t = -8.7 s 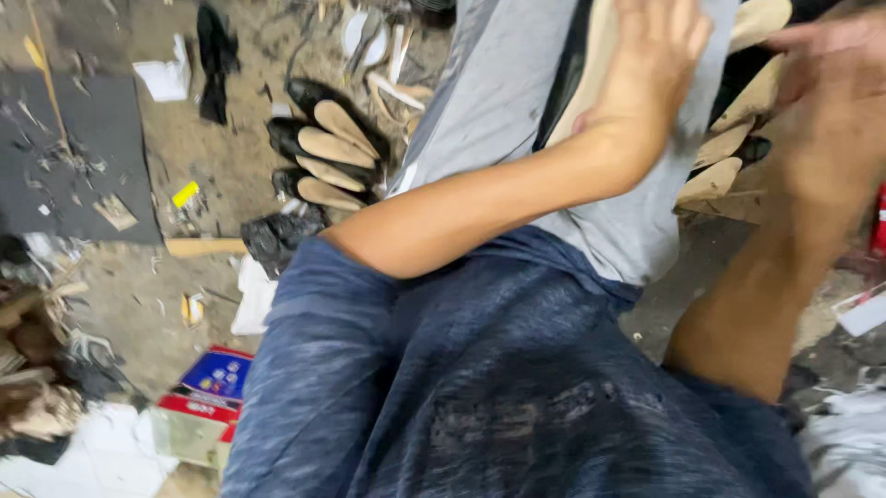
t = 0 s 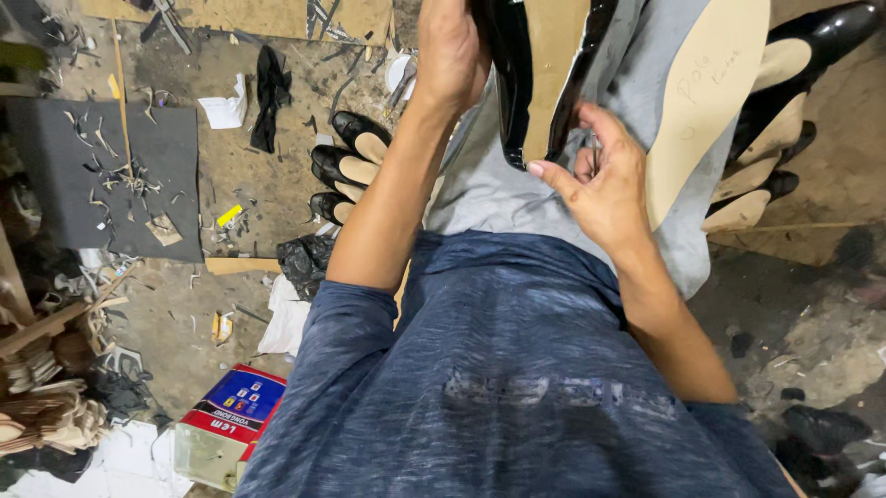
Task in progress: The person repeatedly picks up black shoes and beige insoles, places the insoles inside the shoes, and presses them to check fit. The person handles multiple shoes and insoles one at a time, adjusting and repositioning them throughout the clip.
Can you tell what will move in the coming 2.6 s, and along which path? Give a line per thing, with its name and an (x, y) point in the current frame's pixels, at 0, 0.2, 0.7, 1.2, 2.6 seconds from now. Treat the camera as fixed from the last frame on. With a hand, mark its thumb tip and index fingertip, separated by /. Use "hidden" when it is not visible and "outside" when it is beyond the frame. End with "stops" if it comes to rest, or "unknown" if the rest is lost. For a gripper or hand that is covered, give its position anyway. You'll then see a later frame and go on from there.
glossy black shoe on a last: (544, 69) (569, 35) (662, 69) (646, 70) (646, 70)
beige insole with handwriting: (703, 97) (703, 97) (703, 97) (739, 157) (715, 157)
right hand: (535, 168)/(573, 110) (685, 70)/(699, 36) outside (870, 83)/(848, 79) (798, 46)/(791, 48)

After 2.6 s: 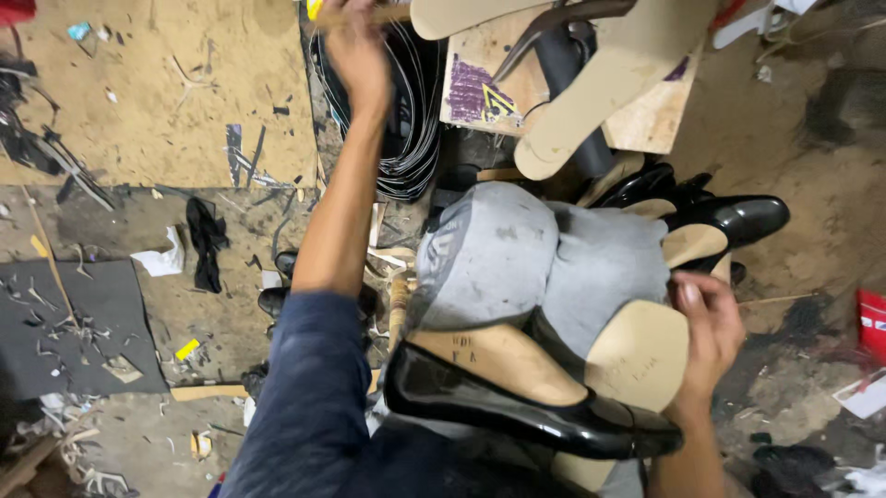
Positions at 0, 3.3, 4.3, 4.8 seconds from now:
glossy black shoe on a last: (526, 401) (563, 323) (565, 390) (566, 357)
beige insole with handwriting: (626, 387) (614, 455) stops
narrow tan strip: (377, 14) hidden (435, 372) hidden
left hand: (337, 8)/outside (470, 290)/(460, 259) (433, 378)/(424, 343) (460, 329)/(431, 288)
right hand: (690, 281)/(685, 277) outside (497, 432)/(493, 419) unknown

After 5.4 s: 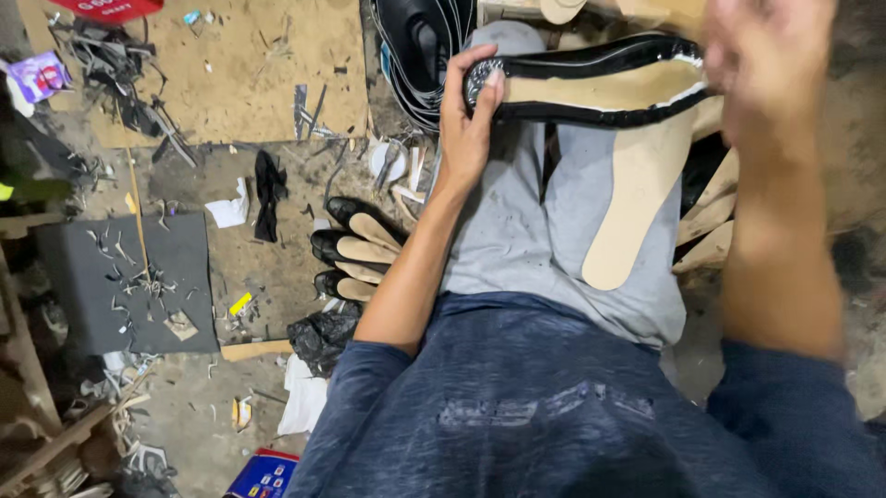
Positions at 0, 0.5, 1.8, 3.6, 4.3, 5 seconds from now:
glossy black shoe on a last: (587, 83) (586, 96) (572, 85) (548, 79) (557, 73) (561, 68)
narrow tan strip: hidden (581, 103) (555, 99) (533, 100) (550, 74) (553, 69)
hammer with black handle: outside outside outside hidden (746, 252) (721, 168)
spare beige insole: hidden hidden outside (635, 27) stops
left hand: (494, 80)/(492, 52) (503, 94)/(491, 63) (501, 101)/(469, 66) (464, 107)/(437, 76) (486, 72)/(468, 44) (488, 64)/(468, 38)
right hand: outside/(721, 15) (643, 93)/(647, 103) outside outside (713, 212)/(712, 163) (666, 146)/(669, 140)

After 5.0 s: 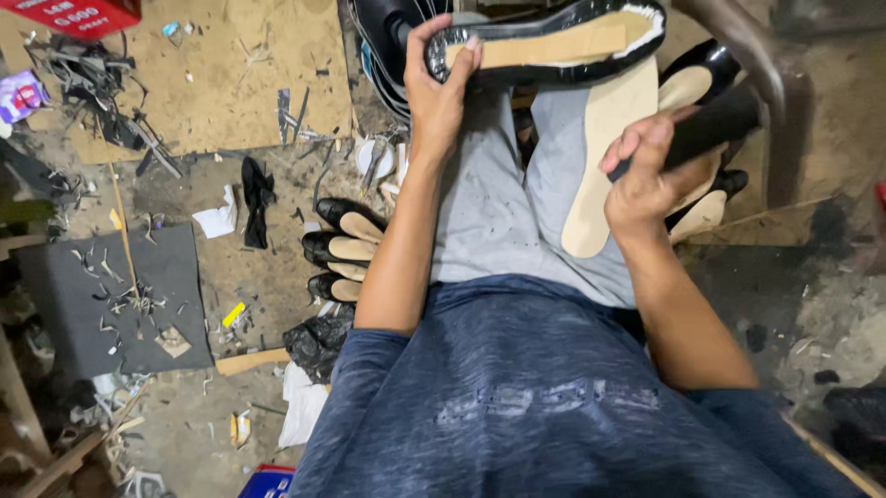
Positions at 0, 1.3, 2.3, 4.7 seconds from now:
glossy black shoe on a last: (545, 41) (556, 34) (581, 86) outside
narrow tan strip: (537, 46) (544, 40) (558, 107) hidden
hammer with black handle: (713, 122) (661, 197) (614, 286) (614, 286)
left hand: (472, 44)/(451, 20) (420, 27)/(463, 15) (482, 86)/(480, 64) outside
right hand: (656, 108)/(658, 104) (552, 134)/(573, 115) (612, 124)/(637, 123) (719, 103)/(741, 89)

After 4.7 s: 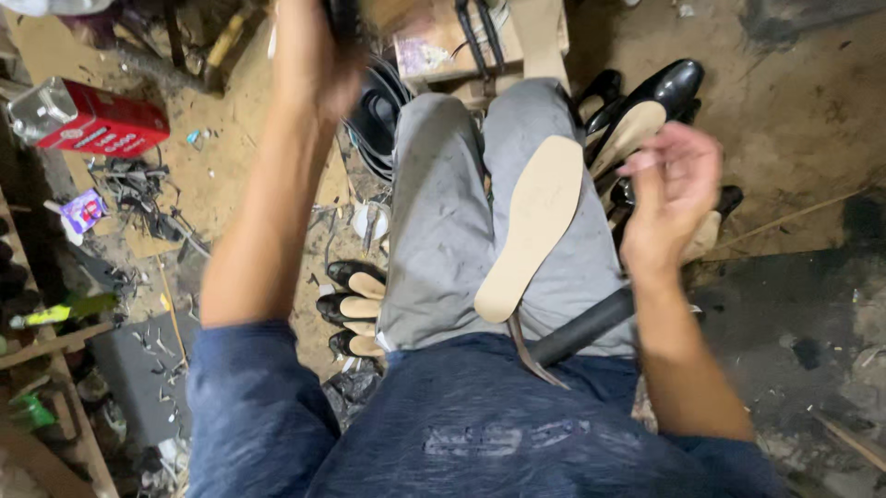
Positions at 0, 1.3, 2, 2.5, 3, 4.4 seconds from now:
glossy black shoe on a last: (346, 17) (485, 128) (484, 127) (494, 123) (497, 132) (385, 196)
beige insole with handwriting: (530, 225) (530, 225) (530, 225) (530, 225) (530, 225) (543, 207)
narrow tan strip: hidden (480, 134) (481, 134) (481, 133) (489, 144) (406, 197)
hammer with black handle: (574, 336) (588, 176) (600, 165) (518, 212) (579, 312) (584, 327)
left hand: (333, 5)/outside (420, 135)/(401, 115) (418, 131)/(398, 112) (364, 128)/(408, 110) (373, 140)/(404, 130) (361, 252)/(386, 219)
right hand: (637, 153)/(657, 137) (560, 204)/(574, 192) (582, 185)/(592, 182) (464, 211)/(478, 190) (581, 287)/(587, 276) (598, 166)/(647, 123)

